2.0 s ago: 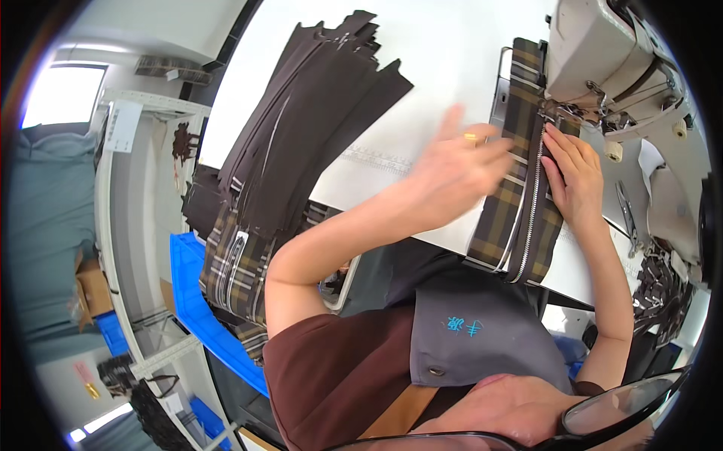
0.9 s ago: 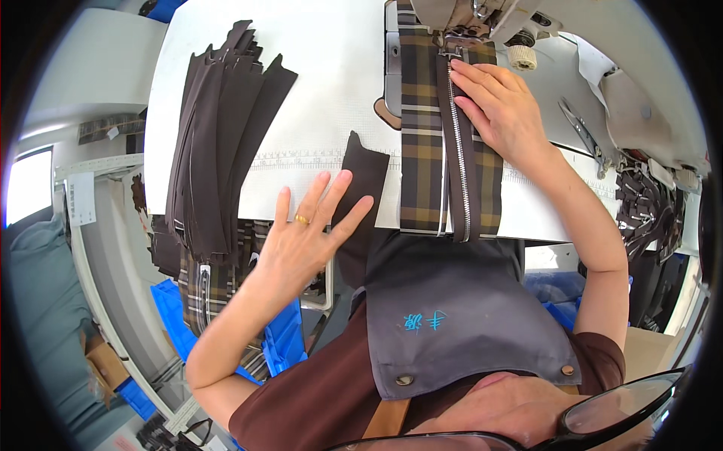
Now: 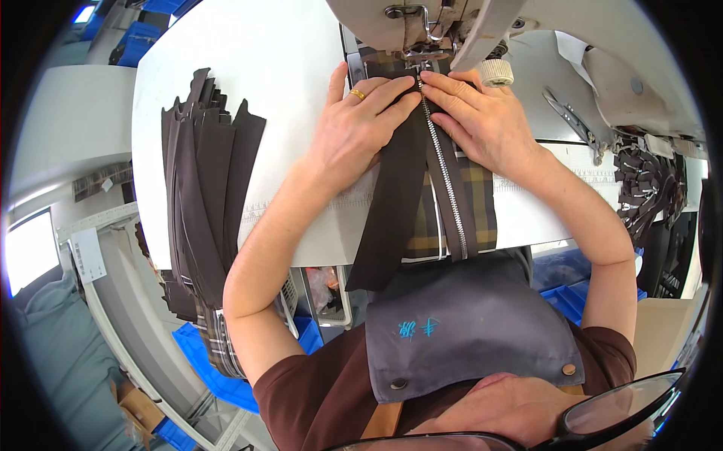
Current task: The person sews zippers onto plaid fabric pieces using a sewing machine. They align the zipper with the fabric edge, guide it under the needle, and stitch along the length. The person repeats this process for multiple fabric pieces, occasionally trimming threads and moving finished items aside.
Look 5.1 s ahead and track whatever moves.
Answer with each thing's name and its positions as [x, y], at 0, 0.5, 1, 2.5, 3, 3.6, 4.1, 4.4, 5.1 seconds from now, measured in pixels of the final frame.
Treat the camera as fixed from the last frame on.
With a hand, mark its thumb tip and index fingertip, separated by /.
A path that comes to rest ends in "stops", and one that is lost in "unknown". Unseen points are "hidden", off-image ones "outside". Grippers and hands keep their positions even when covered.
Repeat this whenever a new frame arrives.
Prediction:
left hand: [389, 122]/[416, 95] [390, 123]/[413, 93] [392, 123]/[411, 92] [388, 121]/[420, 85] [373, 120]/[418, 85] [398, 121]/[415, 86] [380, 117]/[418, 83] [390, 122]/[424, 86] unknown
right hand: [437, 117]/[429, 90] [437, 120]/[429, 91] [437, 121]/[429, 90] [431, 118]/[429, 67] [652, 177]/[662, 137] [661, 171]/[664, 165] [525, 123]/[502, 94] [462, 91]/[423, 64] [466, 70]/[466, 66]

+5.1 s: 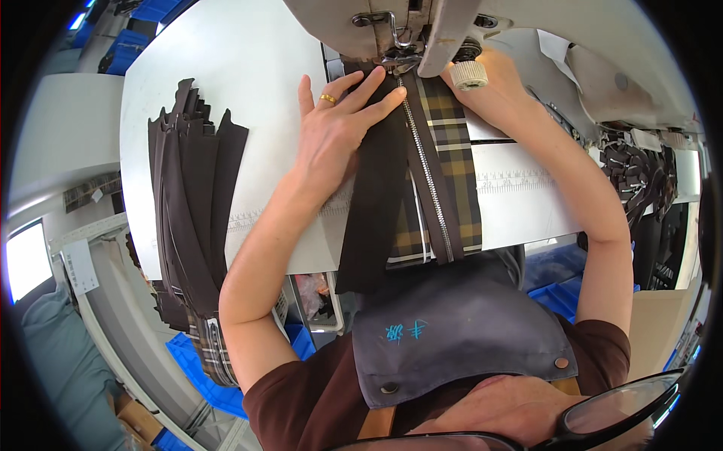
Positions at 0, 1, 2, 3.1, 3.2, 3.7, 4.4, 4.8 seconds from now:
plaid fabric panel: [418, 212] [416, 213] [414, 211] [460, 181] [460, 181] [468, 184] [465, 190] [464, 192]
brown metal zipper: hidden [428, 170] [428, 167] [432, 178] [432, 178] [438, 181] [439, 187] [432, 189]
dark brown fabric strip: hidden [375, 189] [376, 187] [390, 194] [392, 195] [396, 196] stops
right hand: [447, 73]/[447, 68] [450, 89]/[440, 76] [440, 94]/[408, 74] [439, 262]/[430, 241] [438, 264]/[429, 242] [438, 261]/[428, 246] [462, 264]/[450, 261] [450, 269]/[438, 265]

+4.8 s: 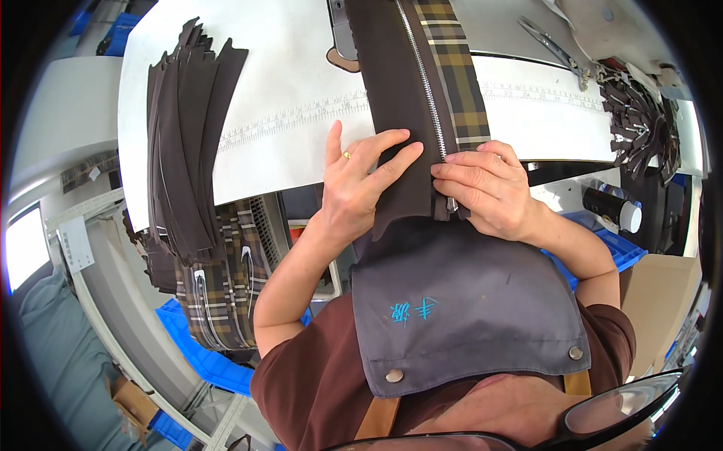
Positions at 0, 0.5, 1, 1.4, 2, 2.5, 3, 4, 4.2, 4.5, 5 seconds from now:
plaid fabric panel: [465, 104] [464, 102] [461, 92] [459, 95] [460, 96] [454, 65] [444, 36] [415, 85] [414, 85] [410, 74] [411, 69]
brown metal zipper: [433, 101] [428, 102] [424, 93] [424, 99] [424, 97] [419, 74] [411, 46] [401, 15] [401, 17] [400, 8] [404, 11]
dark brown fabric strip: [399, 110] [399, 109] [396, 90] [398, 108] [397, 104] [395, 81] [387, 58] [367, 1] [366, 2] outside outside
left hand: [396, 173]/[416, 145] [402, 177]/[419, 150] [377, 131]/[407, 101] [409, 46]/[412, 19] [393, 57]/[382, 26] [387, 51]/[383, 24] [389, 57]/[389, 17] [388, 45]/[395, 22] [386, 42]/[395, 26] [380, 24]/[390, 10] [378, 19]/[393, 8]
right hand: [456, 190]/[443, 180] [454, 196]/[444, 184] [452, 181]/[435, 157] [452, 183]/[434, 160] [459, 184]/[438, 167] [447, 166]/[432, 135] [442, 135]/[423, 93] [432, 49]/[409, 30] [433, 49]/[408, 32] [433, 32]/[402, 17] outside/[424, 5]

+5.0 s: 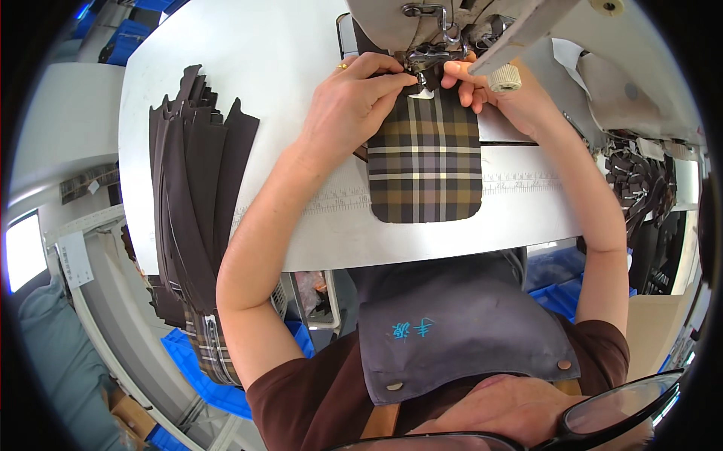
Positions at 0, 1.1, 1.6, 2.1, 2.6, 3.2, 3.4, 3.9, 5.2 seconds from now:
plaid fabric panel: [425, 149] [421, 146] [421, 153] [413, 146] [410, 127] [418, 126] [418, 127] [418, 127] [422, 139]
left hand: [395, 89]/[412, 77] [390, 89]/[406, 78] [402, 96]/[404, 79] [400, 76]/[398, 70] [395, 76]/[397, 70] [397, 79]/[400, 73] [398, 83]/[401, 76] [397, 85]/[399, 80] [380, 85]/[403, 75]
right hand: [453, 67]/[443, 73] [449, 64]/[448, 73] [421, 93]/[428, 88] [435, 178]/[429, 154] [420, 172]/[415, 160] [437, 180]/[429, 168] [437, 181]/[428, 167] [435, 182]/[425, 166] [442, 85]/[420, 75]

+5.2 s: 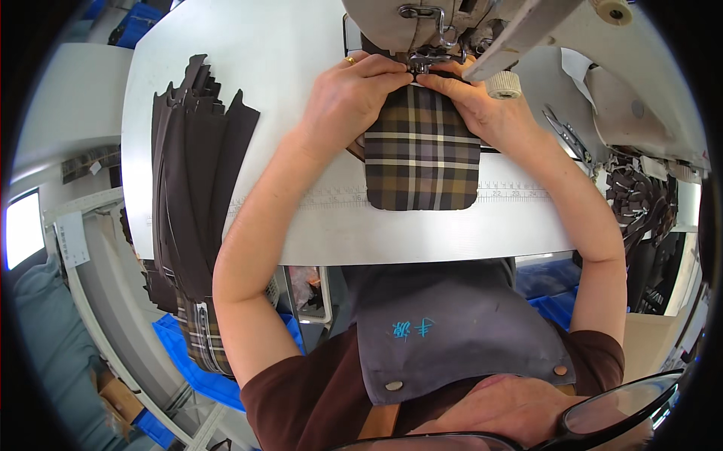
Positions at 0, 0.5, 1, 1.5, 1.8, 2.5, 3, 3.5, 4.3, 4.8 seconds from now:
plaid fabric panel: [421, 141] [422, 136] [423, 140] [411, 128] [402, 99] [297, 173] [329, 143] [358, 136] [397, 166] [395, 181]
brown metal zipper: hidden hidden hidden hidden hidden [314, 190] [347, 203] [392, 193] [434, 166] [431, 177]
dark brown fabric strip: hidden hidden hidden hidden hidden [340, 201] [382, 196] [423, 188] [462, 168] [460, 179]
left hand: [384, 84]/[407, 76] [381, 81]/[406, 73] [382, 82]/[404, 76] outside outside [341, 266]/[364, 225] [366, 214]/[370, 143] [407, 220]/[402, 147] [436, 251]/[464, 206] [395, 93]/[404, 75]
right hand: [446, 88]/[424, 77] [446, 86]/[423, 73] [447, 87]/[421, 76] [444, 116]/[438, 92] [438, 138]/[427, 102] [460, 54]/[461, 48] [443, 85]/[441, 60] [459, 62]/[460, 42] [433, 81]/[432, 68] [433, 89]/[424, 75]

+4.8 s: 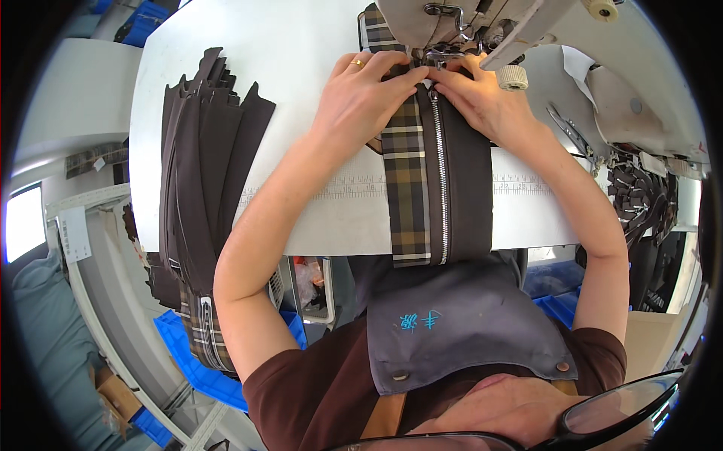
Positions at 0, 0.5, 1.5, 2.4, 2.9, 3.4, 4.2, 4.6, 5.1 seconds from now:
plaid fabric panel: [407, 175] [409, 173] [411, 178] [412, 174] [404, 175] [406, 174] [407, 199] [406, 180] [406, 178]
left hand: [408, 89]/[417, 72] [409, 83]/[412, 64] [402, 82]/[405, 64] [408, 97]/[415, 83] [401, 93]/[411, 81] [406, 97]/[419, 85] [413, 160]/[423, 137] [413, 116]/[420, 96] [411, 112]/[418, 95]
right hand: [444, 87]/[435, 73] [480, 82]/[472, 65] [444, 124]/[442, 117] [461, 114]/[450, 101] [455, 114]/[445, 99] [458, 121]/[448, 105] [446, 124]/[441, 103] [438, 130]/[434, 99] [438, 130]/[432, 100]

